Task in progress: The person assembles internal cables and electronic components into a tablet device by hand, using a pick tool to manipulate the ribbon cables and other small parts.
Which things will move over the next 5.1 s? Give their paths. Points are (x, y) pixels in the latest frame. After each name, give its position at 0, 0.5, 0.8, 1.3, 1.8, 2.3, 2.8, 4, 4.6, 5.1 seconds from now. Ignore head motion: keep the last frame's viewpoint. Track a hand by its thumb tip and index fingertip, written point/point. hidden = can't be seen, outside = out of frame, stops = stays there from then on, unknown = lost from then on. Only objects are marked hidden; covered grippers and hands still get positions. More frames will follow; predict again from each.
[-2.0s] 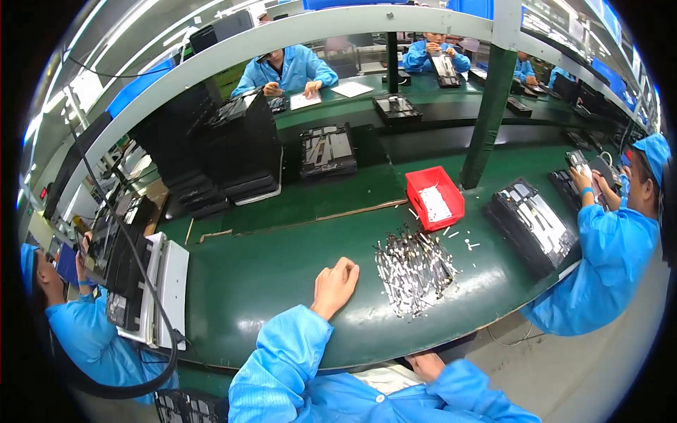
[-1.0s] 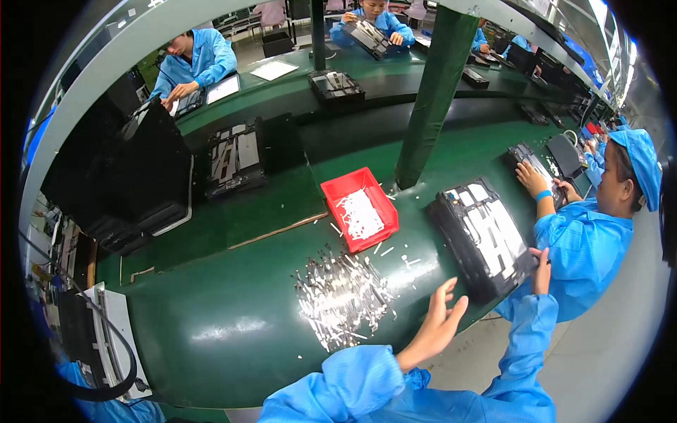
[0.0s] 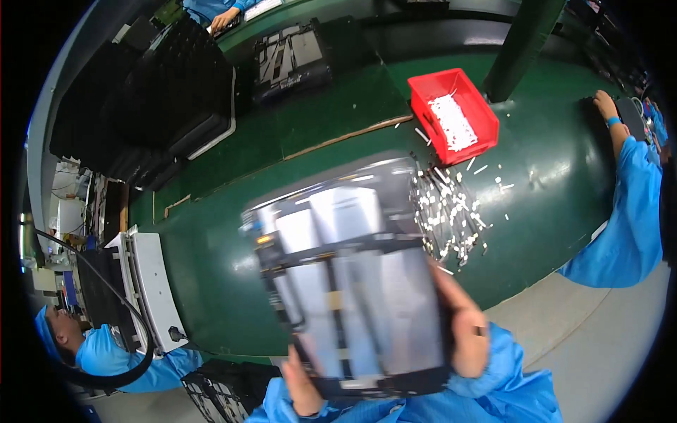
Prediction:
stack of black tablet frames: (347, 277) (309, 284) (330, 267) (340, 261) stops
open black and silver tablet frame: (347, 281) (306, 288) (328, 268) (339, 262) stops
thin black ribbon cable: hidden hidden hidden hidden (478, 220) (445, 269) (387, 338) (348, 283) (359, 279) (363, 282)
black plastic pick tool: (479, 331) (434, 246) (503, 235) (487, 236) (500, 254) (525, 292) hidden (353, 336) (350, 335) (347, 337)
left hand: (290, 358)/(299, 328) (244, 330)/(259, 306) (270, 316)/(281, 288) (284, 317)/(290, 288) (278, 331)/(277, 302) (329, 387)/(326, 368) (360, 373)/(357, 362) (317, 359)/(335, 360) (333, 340)/(322, 331) (331, 341)/(326, 332)
right hand: (471, 311)/(429, 270) (435, 217)/(412, 202) (496, 209)/(468, 217) (474, 235)/(485, 229) (480, 226)/(480, 224) (499, 263)/(490, 258) (349, 365)/(343, 348) (341, 334)/(348, 325) (340, 336)/(346, 328) (342, 341)/(343, 332)

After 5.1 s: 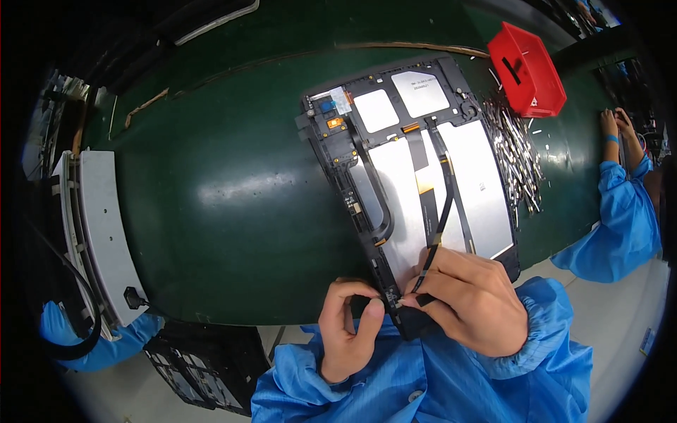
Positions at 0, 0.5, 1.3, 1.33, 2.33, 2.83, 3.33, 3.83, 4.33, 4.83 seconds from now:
thin black ribbon cable: (443, 222) (426, 221) (367, 337) (366, 338) (404, 349) (404, 313) (403, 279) (407, 264) (400, 251) (398, 213)
black plastic pick tool: (427, 299) (428, 304) (429, 312) (427, 313) (618, 184) hidden hidden hidden hidden hidden
left hand: (381, 304)/(372, 290) (392, 300)/(378, 294) (374, 319)/(378, 311) (369, 326)/(378, 319) (406, 325)/(416, 308) (403, 294)/(403, 274) (396, 271)/(393, 259) (414, 238)/(413, 225) (408, 230)/(405, 225) (416, 240)/(391, 219)

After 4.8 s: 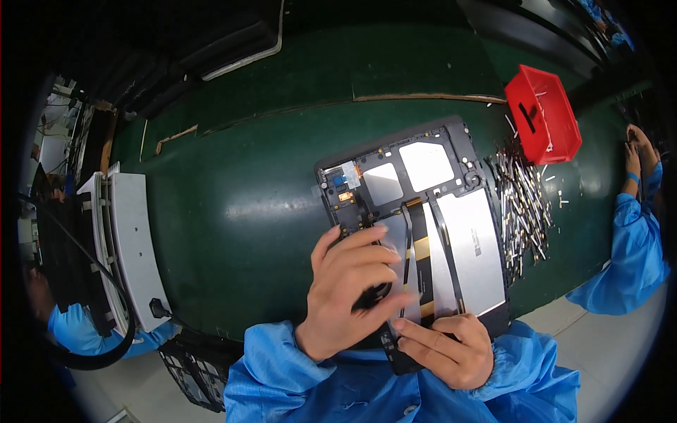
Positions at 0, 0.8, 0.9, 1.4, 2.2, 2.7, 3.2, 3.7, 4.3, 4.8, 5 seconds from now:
open black and silver tablet frame: (419, 244) (419, 244) (419, 244) (448, 218) outside outside outside outside hidden hidden hidden
thin black ribbon cable: (407, 259) (413, 263) outside outside outside outside outside hidden hidden hidden hidden
thin black ribbon cable: hidden hidden hidden hidden hidden hidden (527, 245) (566, 188) (516, 304) (456, 287) (456, 283)
black plastic pick tool: hidden hidden hidden hidden hidden (558, 249) (550, 260) (567, 249) (505, 291) (429, 325) (428, 323)
left hand: (413, 294)/(393, 274) (411, 283)/(403, 209) (411, 282)/(357, 204) (384, 361)/(360, 267) (320, 212)/(299, 148) (293, 208)/(296, 152) (315, 275)/(308, 236) (369, 346)/(372, 332) (388, 381)/(388, 337) (370, 340)/(378, 332) (384, 328)/(372, 319)
right hand: (418, 353)/(408, 341) (404, 380)/(412, 330) (416, 374)/(427, 318) (525, 285)/(522, 241) outside (542, 248)/(548, 235) (535, 259)/(536, 255) (555, 233)/(557, 235) (475, 323)/(481, 314) (413, 333)/(417, 323) (413, 324)/(420, 316)

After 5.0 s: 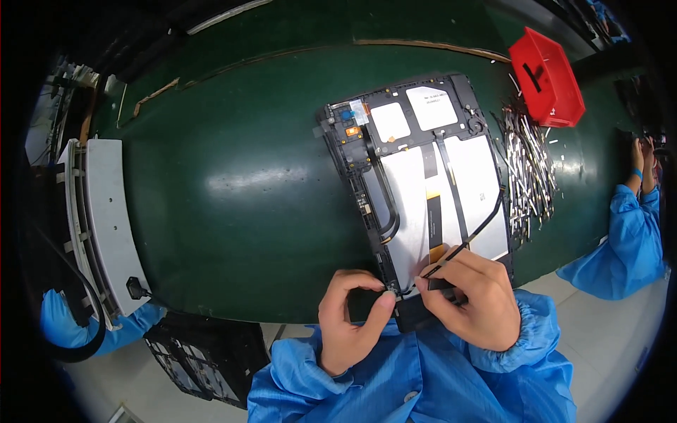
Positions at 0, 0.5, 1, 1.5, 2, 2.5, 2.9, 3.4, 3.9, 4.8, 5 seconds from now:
thin black ribbon cable: (471, 239) (457, 241) (432, 229) (427, 231) (428, 232) (382, 317) (398, 321) (431, 353) (386, 305) (407, 272) (404, 278)
black plastic pick tool: (442, 286) (436, 297) (420, 293) (417, 295) (417, 295) (430, 307) (459, 338) hidden hidden hidden hidden
left hand: (389, 295)/(376, 284) (382, 290)/(372, 277) (379, 289)/(371, 280) (388, 294)/(376, 288) (389, 294)/(375, 290) (374, 325)/(379, 311) (391, 325)/(395, 308) (410, 335)/(424, 319) (402, 284)/(409, 266) (404, 269)/(407, 251) (406, 268)/(410, 249)
right hand: (425, 287)/(432, 278) (422, 301)/(426, 285) (422, 304)/(422, 284) (417, 303)/(417, 286) (417, 304)/(416, 287) (407, 302)/(414, 286) (410, 340)/(406, 325) (533, 271)/(524, 263) (531, 235)/(525, 209) (429, 308)/(417, 287) (429, 311)/(415, 289)

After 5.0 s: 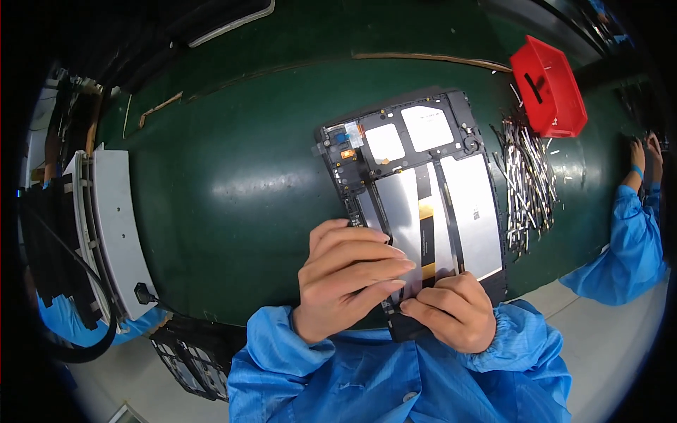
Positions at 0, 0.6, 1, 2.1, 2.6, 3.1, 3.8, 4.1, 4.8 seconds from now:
open black and silver tablet frame: (422, 213) (422, 213) (422, 213) (422, 213) (422, 213) (421, 216) outside outside outside
thin black ribbon cable: (400, 291) (402, 274) (403, 271) (397, 230) (400, 226) outside stops
left hand: (401, 283)/(404, 266) (404, 247)/(410, 241) (406, 246)/(410, 241) (409, 312)/(401, 232) (402, 225)/(406, 175) (384, 276)/(329, 214) (272, 180)/(266, 95) (261, 141)/(271, 87) (272, 123)/(298, 94)
right hand: (423, 322)/(410, 302) (421, 321)/(408, 304) (421, 321)/(408, 305) (417, 320)/(412, 310) (398, 343)/(409, 284) (480, 264)/(518, 217) outside outside outside

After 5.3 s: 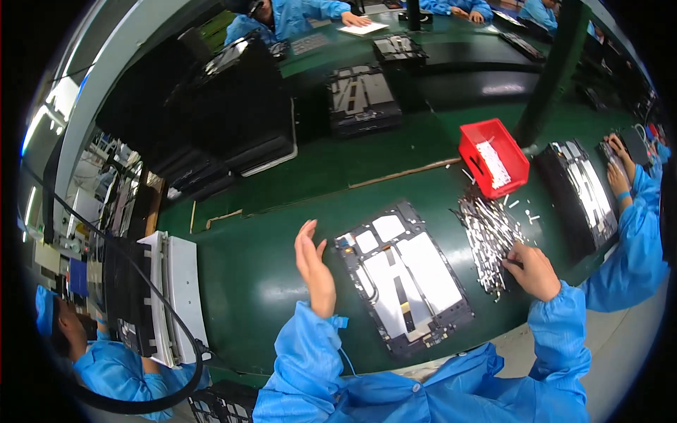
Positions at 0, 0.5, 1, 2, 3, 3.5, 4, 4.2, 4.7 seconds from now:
thin black ribbon cable: hidden (468, 317) (419, 356) (429, 298) (418, 295) (416, 294) (408, 293) stops
black plastic pick tool: (514, 262) (494, 297) (459, 343) (411, 334) (407, 333) (407, 334) (405, 334) (407, 333) hidden
left hand: (303, 238)/(314, 223) (440, 336)/(438, 311) (403, 352)/(405, 341) (365, 357)/(386, 345) (396, 367)/(391, 343) (399, 371)/(389, 349) (387, 341)/(374, 328) (390, 339)/(376, 327) (380, 342)/(375, 331)
right hand: (508, 265)/(515, 260) (490, 324)/(489, 321) (433, 359)/(432, 354) (407, 338)/(406, 328) stops

